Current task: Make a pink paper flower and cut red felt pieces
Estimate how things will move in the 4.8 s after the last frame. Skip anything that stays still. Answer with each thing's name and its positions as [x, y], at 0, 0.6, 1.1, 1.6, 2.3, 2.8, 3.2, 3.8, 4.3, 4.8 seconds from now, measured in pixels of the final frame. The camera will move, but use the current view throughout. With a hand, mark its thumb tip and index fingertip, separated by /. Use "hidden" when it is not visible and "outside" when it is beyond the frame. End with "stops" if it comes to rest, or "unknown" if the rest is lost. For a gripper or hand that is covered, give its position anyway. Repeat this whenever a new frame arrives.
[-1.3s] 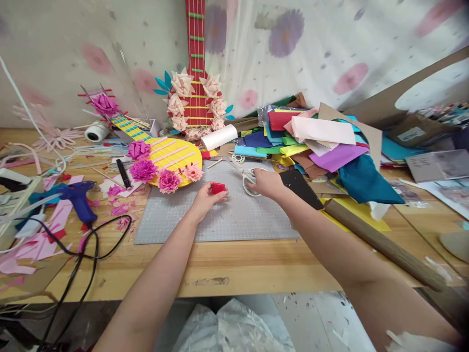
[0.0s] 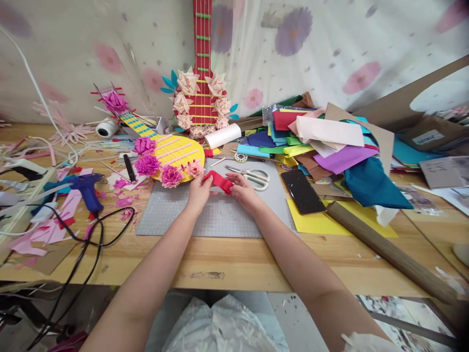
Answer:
long red felt strip: [220, 181] [217, 178] [210, 173] [213, 181] [197, 177] [226, 193] [235, 193] [232, 202] [230, 196] [229, 196]
left hand: [215, 175]/[215, 176] [203, 167]/[202, 167] [189, 161]/[190, 161] [182, 167]/[183, 164] [156, 160]/[156, 155] [213, 184]/[215, 179] [230, 192]/[231, 186] [239, 197]/[240, 183] [234, 196]/[223, 200] [230, 192]/[222, 201]
right hand: [228, 186]/[227, 175] [231, 188]/[232, 178] [234, 184]/[236, 176] [245, 191]/[247, 184] [244, 199]/[240, 186] [231, 193]/[234, 186] [233, 192]/[233, 187] [237, 197]/[236, 190] [239, 190]/[241, 185] [240, 188]/[241, 184]

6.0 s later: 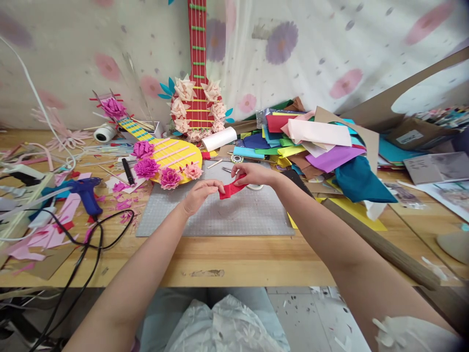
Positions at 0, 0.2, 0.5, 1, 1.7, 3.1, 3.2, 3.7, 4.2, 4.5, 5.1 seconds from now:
left hand: [221, 187]/[223, 194] [228, 193]/[231, 194] [230, 192]/[233, 191] [228, 194]/[231, 193] [229, 183]/[225, 181] [224, 192]/[217, 189] [223, 193]/[216, 190] [222, 187]/[217, 182] [221, 188]/[215, 182] [223, 188]/[219, 184] [223, 193]/[221, 186]
right hand: [234, 186]/[233, 179] [233, 189]/[231, 180] [234, 187]/[234, 181] [231, 189]/[233, 187] [229, 184]/[233, 179] [230, 193]/[227, 191] [230, 195]/[228, 193] [228, 194]/[227, 191] [226, 196]/[226, 191] [225, 188]/[229, 182] [225, 192]/[229, 185]

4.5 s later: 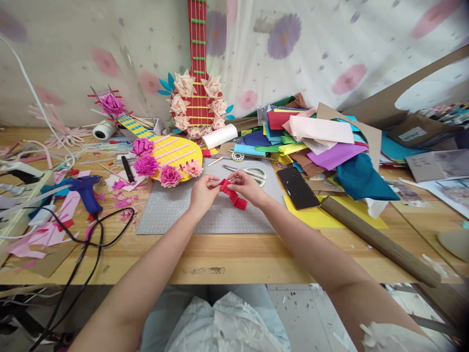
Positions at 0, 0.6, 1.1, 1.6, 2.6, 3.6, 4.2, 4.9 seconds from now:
long red felt strip: [232, 194] [230, 195] [228, 192] [227, 190] [224, 187] [222, 181] stops
left hand: [224, 186]/[219, 182] [224, 191]/[222, 184] [218, 183]/[212, 180] [223, 182]/[223, 182] [213, 173]/[211, 172] [210, 158]/[204, 156] [209, 158]/[202, 151] [206, 157]/[198, 149]
right hand: [226, 186]/[229, 180] [226, 190]/[230, 182] [230, 194]/[231, 189] [228, 191]/[230, 185] [231, 199]/[231, 195] [225, 191]/[228, 185] stops

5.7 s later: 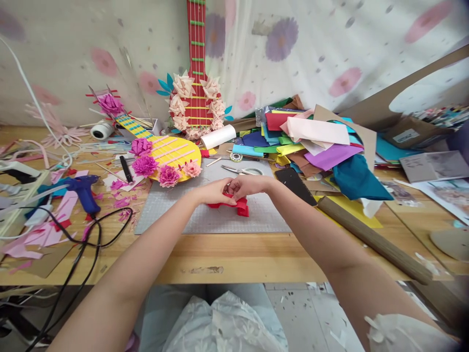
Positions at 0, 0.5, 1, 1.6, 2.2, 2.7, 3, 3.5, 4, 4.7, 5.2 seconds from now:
white-handled scissors: [243, 172] [243, 172] [243, 173] [259, 188] [253, 187] [251, 186] [250, 188] [244, 187] [242, 187] [247, 177] [248, 181]
long red felt strip: [229, 201] [221, 202] [213, 199] [219, 198] [218, 199] [218, 199] [218, 199] [218, 200] [218, 201] [207, 199] [204, 198]
left hand: [236, 205]/[239, 187] [226, 204]/[229, 194] [228, 190]/[227, 184] [229, 182]/[223, 177] [226, 183]/[221, 177] [225, 184]/[222, 177] [225, 184]/[221, 176] [227, 186]/[224, 177] [226, 185]/[223, 176] [212, 180]/[208, 179] [208, 179]/[203, 179]
right hand: [232, 205]/[233, 201] [226, 197]/[228, 188] [249, 179]/[249, 171] [261, 198]/[261, 194] [253, 195]/[260, 202] [254, 192]/[261, 203] [255, 194]/[261, 204] [247, 194]/[256, 202] [246, 194]/[254, 200] [251, 183]/[257, 182] [212, 189]/[217, 172]

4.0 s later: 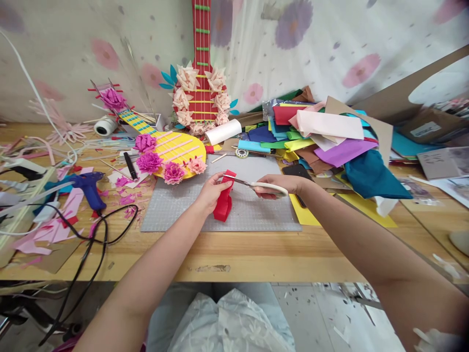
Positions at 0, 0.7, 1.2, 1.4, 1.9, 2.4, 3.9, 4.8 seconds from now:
white-handled scissors: [252, 185] [256, 174] [258, 178] stops
long red felt strip: [224, 198] [212, 196] [209, 195] [209, 197] [216, 195] [221, 184] [223, 172] [226, 178]
small red felt offcut: hidden [225, 183] [224, 181] [235, 165] [253, 164] stops
left hand: [232, 182]/[229, 172] [218, 177]/[213, 176] [213, 176]/[208, 176] [214, 178]/[209, 178] [228, 176]/[218, 166] [229, 182]/[227, 184] [229, 176]/[224, 162] [222, 187]/[224, 185]
right hand: [253, 191]/[261, 197] [257, 180]/[263, 179] [218, 186]/[222, 169] [232, 171]/[234, 152] [220, 176]/[225, 167] [227, 165]/[238, 160] [226, 165]/[235, 158] [231, 167]/[241, 162]

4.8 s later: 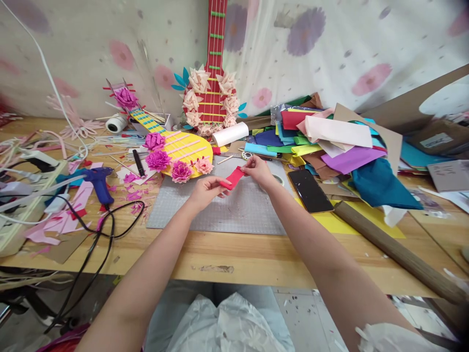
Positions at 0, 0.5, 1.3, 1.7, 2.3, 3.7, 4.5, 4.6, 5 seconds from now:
long red felt strip: [233, 179] [231, 183] [229, 188] [229, 193] [228, 193] [228, 188] stops
left hand: [230, 187]/[231, 185] [233, 188]/[233, 187] [232, 185]/[229, 186] [230, 184]/[228, 185] [231, 183]/[229, 186] [228, 180]/[222, 174] [228, 179]/[229, 173] stops
right hand: [237, 168]/[248, 164] [232, 177]/[238, 172] [231, 175]/[239, 169] [231, 183]/[238, 174] [232, 182]/[236, 178] [229, 180]/[234, 178] stops

